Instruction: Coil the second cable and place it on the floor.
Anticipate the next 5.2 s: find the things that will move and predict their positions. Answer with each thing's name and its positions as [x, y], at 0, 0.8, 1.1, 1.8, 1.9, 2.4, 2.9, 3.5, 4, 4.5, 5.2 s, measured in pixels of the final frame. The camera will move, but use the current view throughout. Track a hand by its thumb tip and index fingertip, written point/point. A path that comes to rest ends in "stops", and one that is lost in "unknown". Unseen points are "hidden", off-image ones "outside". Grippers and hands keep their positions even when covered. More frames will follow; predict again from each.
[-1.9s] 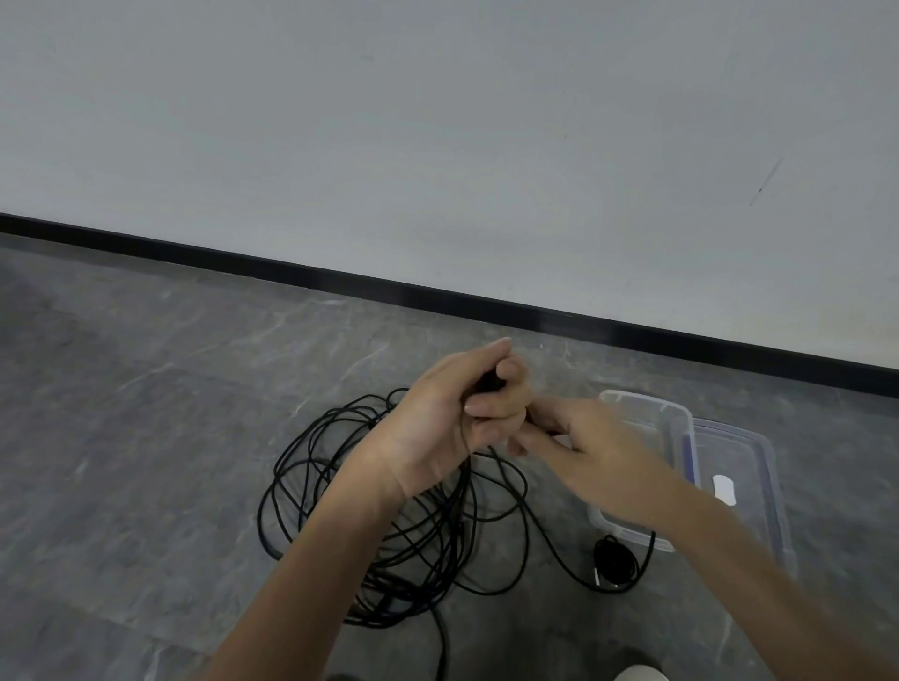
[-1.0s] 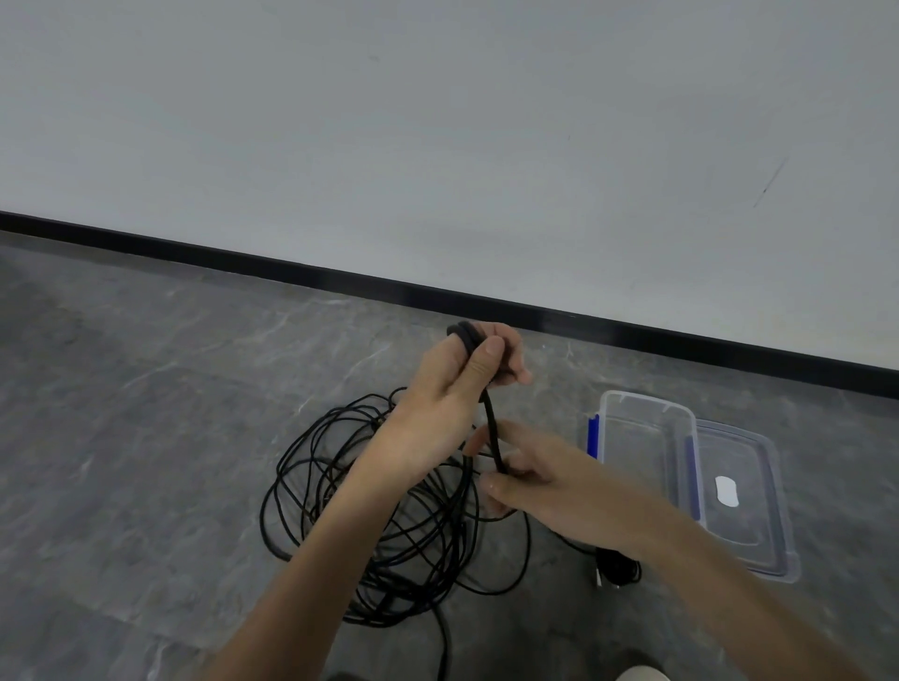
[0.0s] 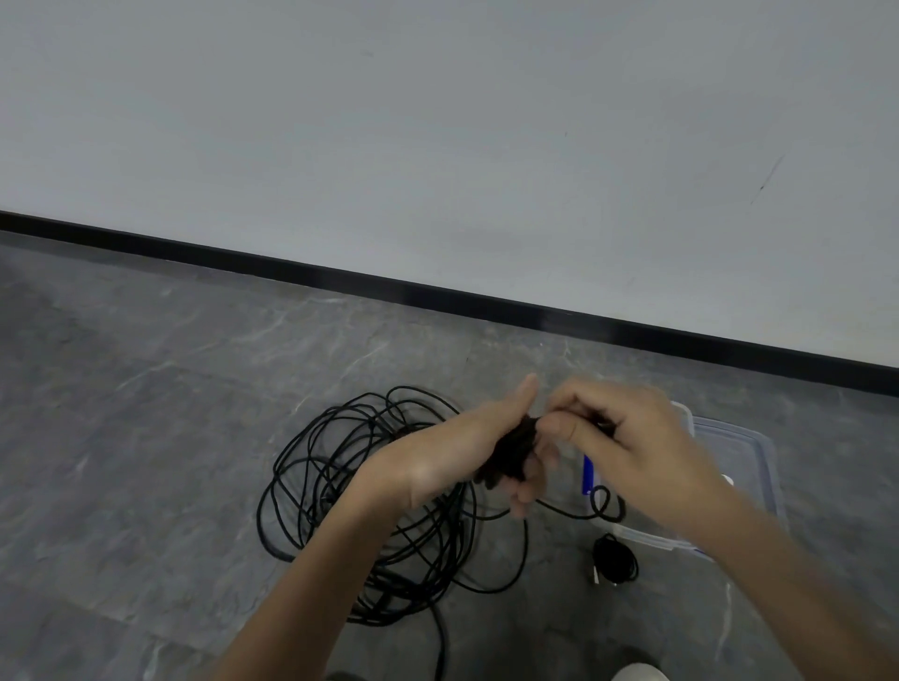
long black cable: [510, 449] [489, 404] [491, 402] [508, 381] [509, 378] [453, 342] [462, 371] [515, 466] [508, 480] [514, 470] [488, 386]
left hand: [544, 373]/[554, 474] [519, 354]/[512, 414] [520, 354]/[511, 425] [516, 331]/[535, 384] [511, 335]/[540, 375] [479, 340]/[508, 334] [499, 385]/[504, 413] [571, 421]/[557, 486] [554, 463]/[595, 494] [573, 434]/[573, 490] [506, 340]/[545, 335]
right hand: [534, 409]/[538, 430] [547, 368]/[520, 401] [537, 369]/[525, 411] [467, 466]/[448, 455] [462, 478]/[443, 421] [454, 485]/[425, 441] [483, 468]/[461, 472] [534, 426]/[537, 416] [531, 417]/[516, 406] [554, 384]/[518, 402] [483, 430]/[470, 425]

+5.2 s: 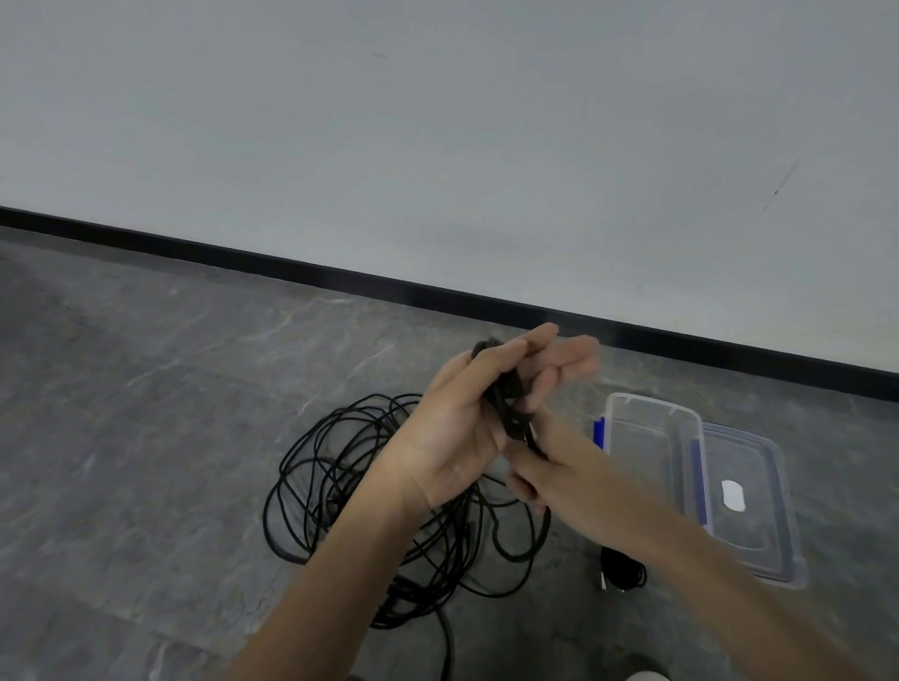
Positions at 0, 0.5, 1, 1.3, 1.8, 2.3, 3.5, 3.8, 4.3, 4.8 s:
long black cable: [506, 390] [467, 349] [476, 340] [483, 353] [505, 401] [531, 468] [551, 458] [542, 455] [521, 409] [499, 366]
left hand: [525, 344]/[565, 340] [501, 320]/[537, 332] [521, 346]/[536, 347] [533, 374]/[536, 389] [552, 380]/[520, 485] [573, 394]/[570, 496] [585, 404]/[585, 479] [584, 401]/[567, 464] [540, 348]/[561, 394] [487, 317]/[517, 338]
right hand: [498, 435]/[486, 430] [487, 463]/[462, 455] [502, 465]/[479, 457] [516, 455]/[494, 466] [531, 446]/[538, 438] [548, 421]/[523, 391] [587, 382]/[556, 409] [587, 367]/[546, 413] [542, 391]/[513, 429] [493, 436]/[480, 466]

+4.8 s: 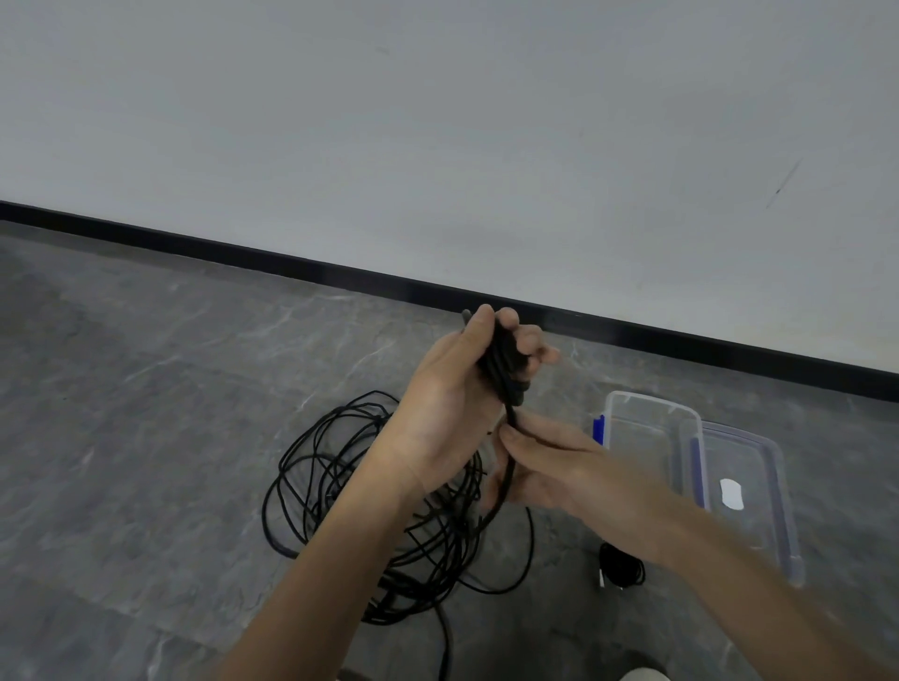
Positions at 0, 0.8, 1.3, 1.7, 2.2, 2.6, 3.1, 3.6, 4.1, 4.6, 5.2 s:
long black cable: [501, 362] [468, 320] [512, 391] [534, 443] [539, 447] [520, 390] [498, 392] [483, 368] [482, 367] [485, 371] [495, 361]
left hand: [490, 312]/[520, 334] [496, 327]/[519, 357] [544, 394]/[526, 457] [565, 376]/[559, 468] [579, 388]/[563, 472] [540, 349]/[528, 414] [497, 309]/[511, 352] [483, 311]/[508, 368] [483, 312]/[507, 345] [495, 328]/[520, 345] [518, 366]/[530, 374]
right hand: [495, 432]/[481, 462] [515, 436]/[484, 437] [527, 443]/[535, 445] [560, 411]/[557, 399] [562, 406]/[557, 399] [570, 360]/[536, 349] [513, 410]/[493, 408] [524, 409]/[499, 408] [491, 452]/[485, 467] [525, 438]/[510, 451] [514, 447]/[508, 460]

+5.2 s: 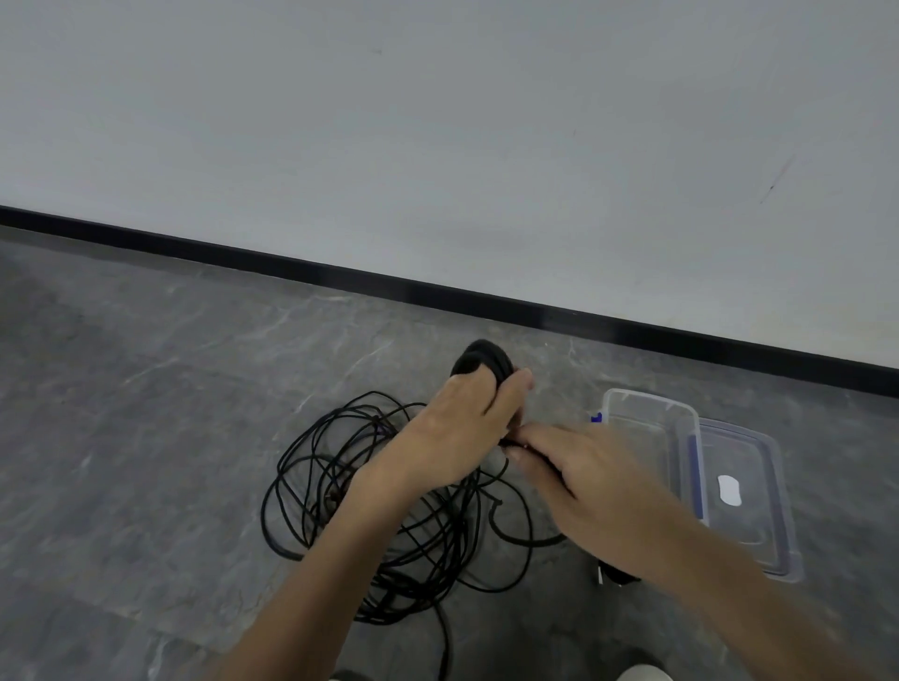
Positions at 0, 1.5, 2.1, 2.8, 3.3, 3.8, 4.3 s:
long black cable: [487, 359] [509, 420] [470, 367] [465, 369] [429, 358] [435, 338] [480, 356]
left hand: [510, 365]/[523, 373] [547, 372]/[530, 444] [487, 313]/[491, 369] [446, 287]/[478, 328] [384, 282]/[429, 311] [468, 304]/[480, 364] [539, 358]/[497, 421]
right hand: [507, 444]/[502, 458] [563, 403]/[550, 426] [539, 403]/[512, 428] [476, 449]/[461, 433] [481, 440]/[451, 439] [476, 468]/[491, 508] [483, 464]/[477, 476]

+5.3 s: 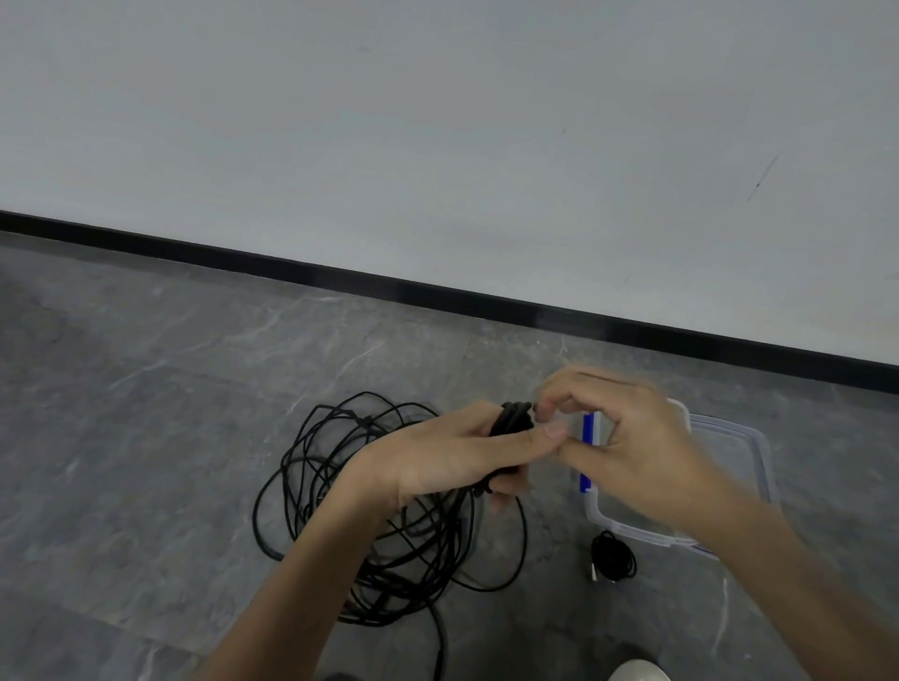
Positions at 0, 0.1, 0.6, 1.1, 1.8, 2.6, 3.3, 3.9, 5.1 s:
long black cable: [511, 421] [509, 411] [484, 418] [509, 445] [491, 391] [443, 350] [434, 325] [466, 385] [488, 391]
left hand: [567, 425]/[520, 474] [559, 412]/[524, 465] [539, 372]/[516, 424] [550, 395]/[538, 471] [506, 333]/[524, 404] [418, 286]/[453, 322] [479, 306]/[485, 363] [517, 404]/[478, 438] [539, 437]/[499, 426]
right hand: [531, 435]/[531, 423] [518, 433]/[525, 415] [535, 415]/[519, 413] [561, 358]/[556, 376] [516, 420]/[492, 415] [461, 453]/[440, 459] [477, 499]/[454, 461] [506, 483]/[476, 485] [528, 370]/[578, 352]

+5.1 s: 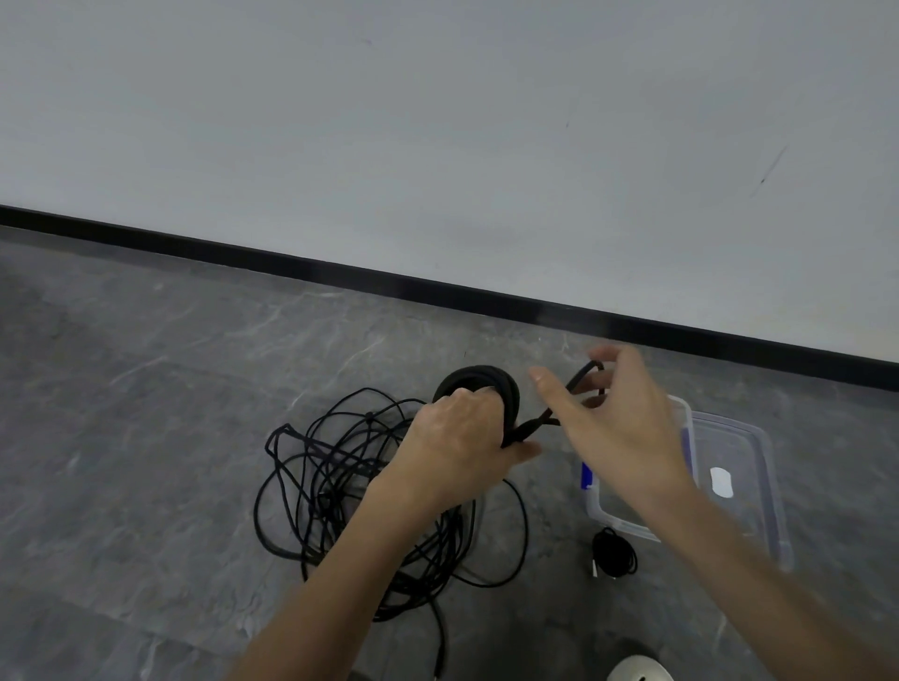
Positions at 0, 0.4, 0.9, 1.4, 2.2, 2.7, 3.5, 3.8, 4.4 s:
long black cable: [492, 386] [452, 369] [467, 360] [489, 372] [491, 377] [458, 353] [456, 329] [439, 322] [502, 390]
left hand: [543, 433]/[502, 422] [512, 405]/[484, 411] [519, 357]/[488, 407] [549, 374]/[512, 423] [497, 308]/[518, 380] [443, 288]/[470, 316] [521, 329]/[508, 348] [513, 330]/[488, 342] [551, 363]/[526, 445]
right hand: [533, 365]/[582, 348] [607, 372]/[600, 301] [656, 433]/[622, 304] [592, 354]/[604, 342] [540, 376]/[526, 356] [480, 414]/[457, 410] [481, 445]/[467, 452] [477, 487]/[456, 467] [539, 399]/[543, 393]

